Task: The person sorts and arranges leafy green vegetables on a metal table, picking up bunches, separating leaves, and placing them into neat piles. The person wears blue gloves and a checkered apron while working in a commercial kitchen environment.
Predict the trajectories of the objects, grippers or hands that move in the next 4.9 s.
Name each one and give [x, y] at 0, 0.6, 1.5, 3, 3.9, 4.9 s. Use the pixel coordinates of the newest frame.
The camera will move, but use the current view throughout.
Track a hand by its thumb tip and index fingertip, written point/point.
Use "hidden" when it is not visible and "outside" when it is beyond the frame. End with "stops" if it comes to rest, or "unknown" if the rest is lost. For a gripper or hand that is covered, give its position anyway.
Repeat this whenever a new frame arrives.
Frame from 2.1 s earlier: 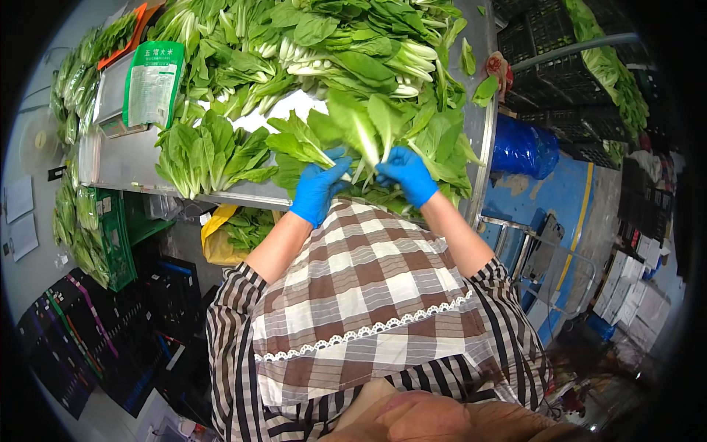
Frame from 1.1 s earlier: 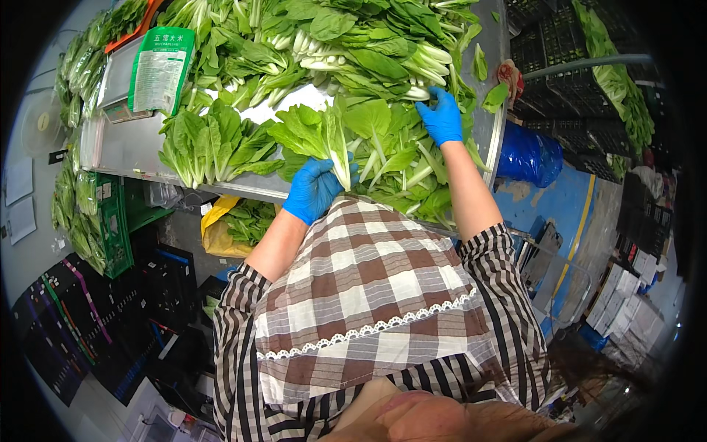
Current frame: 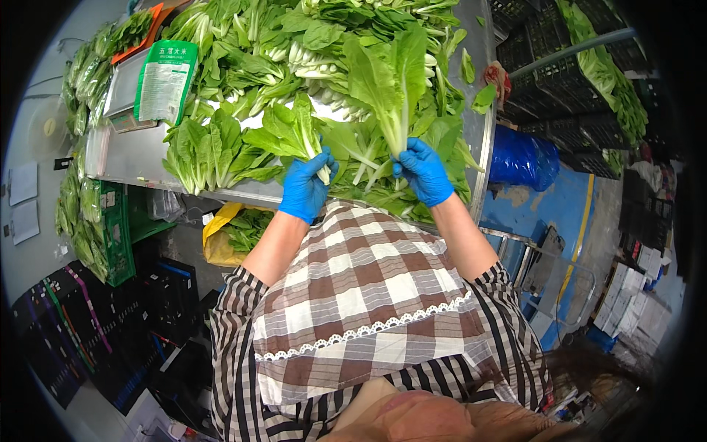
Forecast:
bunch of bok choy: [294, 134] [308, 141] [226, 144] [207, 145] hidden hidden
large bok choy head: [390, 86] [352, 114] [236, 141] hidden hidden hidden
bunch of bok choy: hidden hidden hidden [389, 129] [333, 142] [368, 135]
left hand: [320, 156]/[319, 141] [352, 170]/[349, 161] [252, 181]/[214, 155] [340, 170]/[342, 165] [355, 178]/[364, 163] [345, 145]/[353, 139]
right hand: [401, 154]/[399, 146] [356, 180]/[359, 175] [403, 177]/[416, 182] [398, 161]/[395, 159] [377, 170]/[379, 175] [396, 85]/[403, 75]

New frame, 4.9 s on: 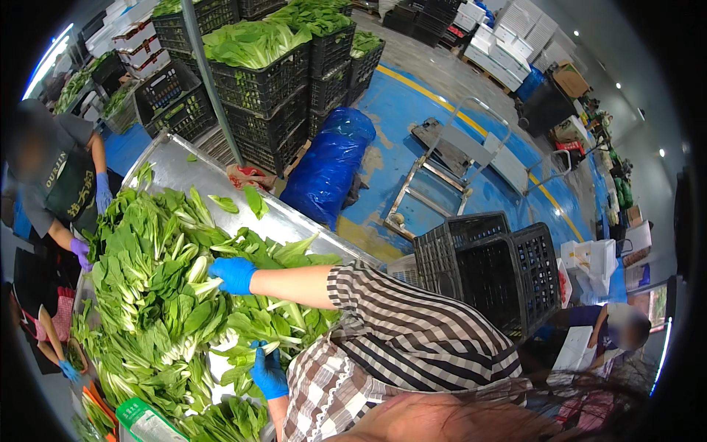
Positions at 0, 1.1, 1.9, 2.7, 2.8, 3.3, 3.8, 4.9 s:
bunch of bok choy: [256, 329] [248, 376] [246, 369] [250, 360] [250, 361] [250, 376] [255, 373] [250, 368]
bok choy head: [190, 287] [239, 317] [250, 338] [249, 341] [253, 352] [253, 371] [256, 370] [252, 365]
broad bok choy leaf: hidden hidden hidden [241, 327] [243, 320] [245, 313] [251, 316] hidden
left hand: [258, 352]/[256, 342] [262, 368]/[255, 358] [266, 362]/[255, 354] [272, 358]/[263, 352] [275, 358]/[265, 351] [279, 360]/[265, 353] [291, 365]/[275, 355] [270, 362]/[263, 351]
right hand: [222, 287]/[215, 276] [277, 336]/[270, 328] [281, 354]/[273, 342] [281, 349]/[276, 343] [282, 349]/[278, 343] [277, 339]/[276, 335] [288, 326]/[291, 321] [293, 312]/[287, 305]

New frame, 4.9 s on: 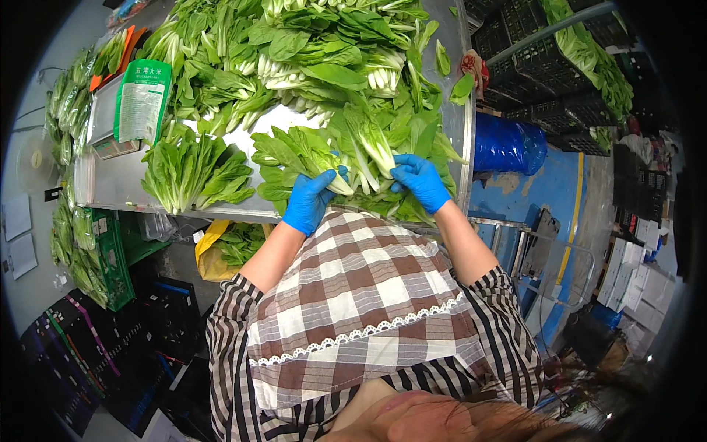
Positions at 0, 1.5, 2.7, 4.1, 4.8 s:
bunch of bok choy: [306, 155] [317, 147] [192, 167] [197, 176] [197, 176]
bok choy head: [370, 135] [333, 125] [201, 164] hidden hidden
long bok choy leaf: hidden [400, 139] [349, 183] [368, 196] [368, 196]
bunch of bok choy: hidden hidden hidden [425, 85] [397, 133]
left hand: [330, 171]/[333, 158] [324, 176]/[325, 152] [240, 208]/[210, 175] [232, 194]/[217, 168] [475, 350]/[515, 281]
right hand: [393, 170]/[392, 161] [348, 195]/[351, 173] [413, 177]/[407, 157] [423, 85]/[431, 72] [425, 148]/[425, 138]

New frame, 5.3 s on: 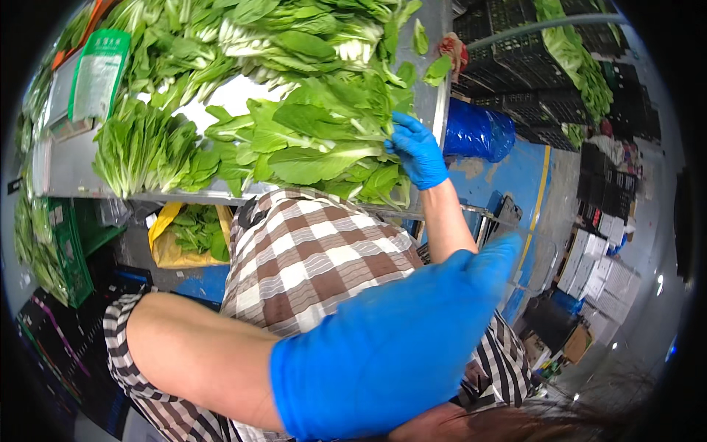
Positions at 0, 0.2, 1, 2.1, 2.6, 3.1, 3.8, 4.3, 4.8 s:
bunch of bok choy: [367, 105] [346, 103] [280, 124] [266, 131] [276, 129] [287, 111] [262, 111] [281, 106] [258, 109]
bok choy head: hidden hidden hidden [348, 51] [327, 103] [298, 102] [264, 104] [281, 109] hidden
left hand: [465, 350]/[502, 276] [457, 352]/[488, 292] [293, 133]/[293, 123] [289, 147]/[291, 140] [298, 147]/[301, 139] [312, 138]/[311, 132] [279, 134]/[287, 125] [298, 139]/[299, 131] [280, 136]/[283, 125]
right hand: [390, 136]/[387, 115] [369, 142]/[367, 119] [340, 138]/[339, 138] [355, 80]/[368, 77] [347, 139]/[351, 134] [321, 158]/[326, 147] [335, 143]/[342, 135] [314, 153]/[314, 159] [368, 38]/[377, 30]

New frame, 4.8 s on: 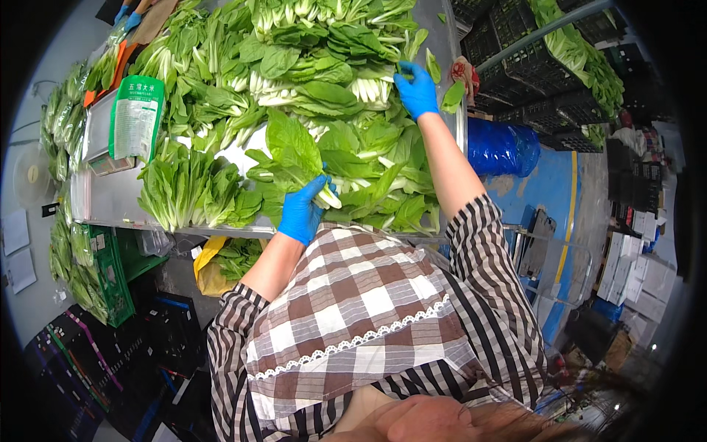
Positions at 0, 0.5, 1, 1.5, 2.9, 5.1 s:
bunch of bok choy: [296, 155] [296, 153] [307, 155] [268, 162] [209, 187] [212, 192]
bok choy head: [378, 61] [361, 74] [335, 142] [299, 144] [217, 187] hidden
left hand: [319, 179]/[320, 168] [323, 176]/[324, 167] [324, 176]/[323, 168] [293, 182]/[296, 173] [218, 235]/[202, 217] [263, 79]/[267, 77]
right hand: [388, 79]/[396, 68] [367, 113]/[376, 106] [336, 193]/[348, 185] [357, 176]/[349, 178] [406, 77]/[406, 78] [275, 113]/[275, 103]

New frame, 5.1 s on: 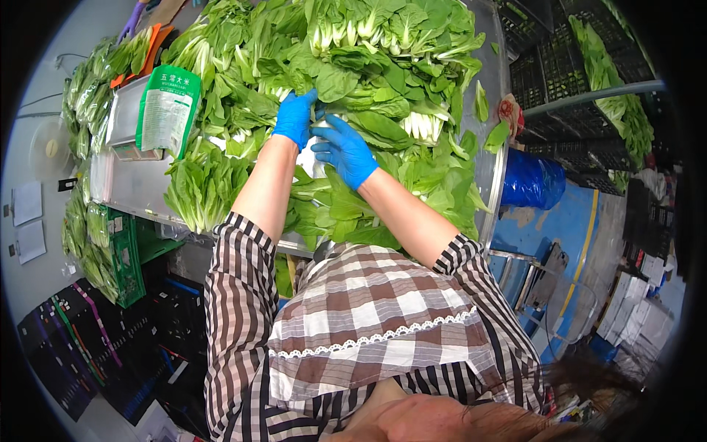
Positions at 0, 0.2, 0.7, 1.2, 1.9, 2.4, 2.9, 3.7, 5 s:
large bunch of bok choy: [359, 108] [370, 113] [398, 145] [390, 160] [379, 167] [375, 166] [375, 168] [378, 167] [344, 172]
left hand: [316, 90]/[319, 89] [322, 92]/[319, 84] [365, 187]/[362, 173] [361, 201]/[360, 191] [379, 212]/[375, 199] [368, 206]/[363, 191] [363, 213]/[368, 201] [373, 210]/[370, 192] [366, 205]/[364, 191]
right hand: [326, 132]/[326, 118] [336, 127]/[331, 117] [375, 191]/[371, 192] [411, 203]/[408, 214] [382, 224]/[385, 216] [392, 213]/[394, 214] [393, 218]/[390, 222] [377, 228]/[388, 222] [379, 225]/[382, 212]

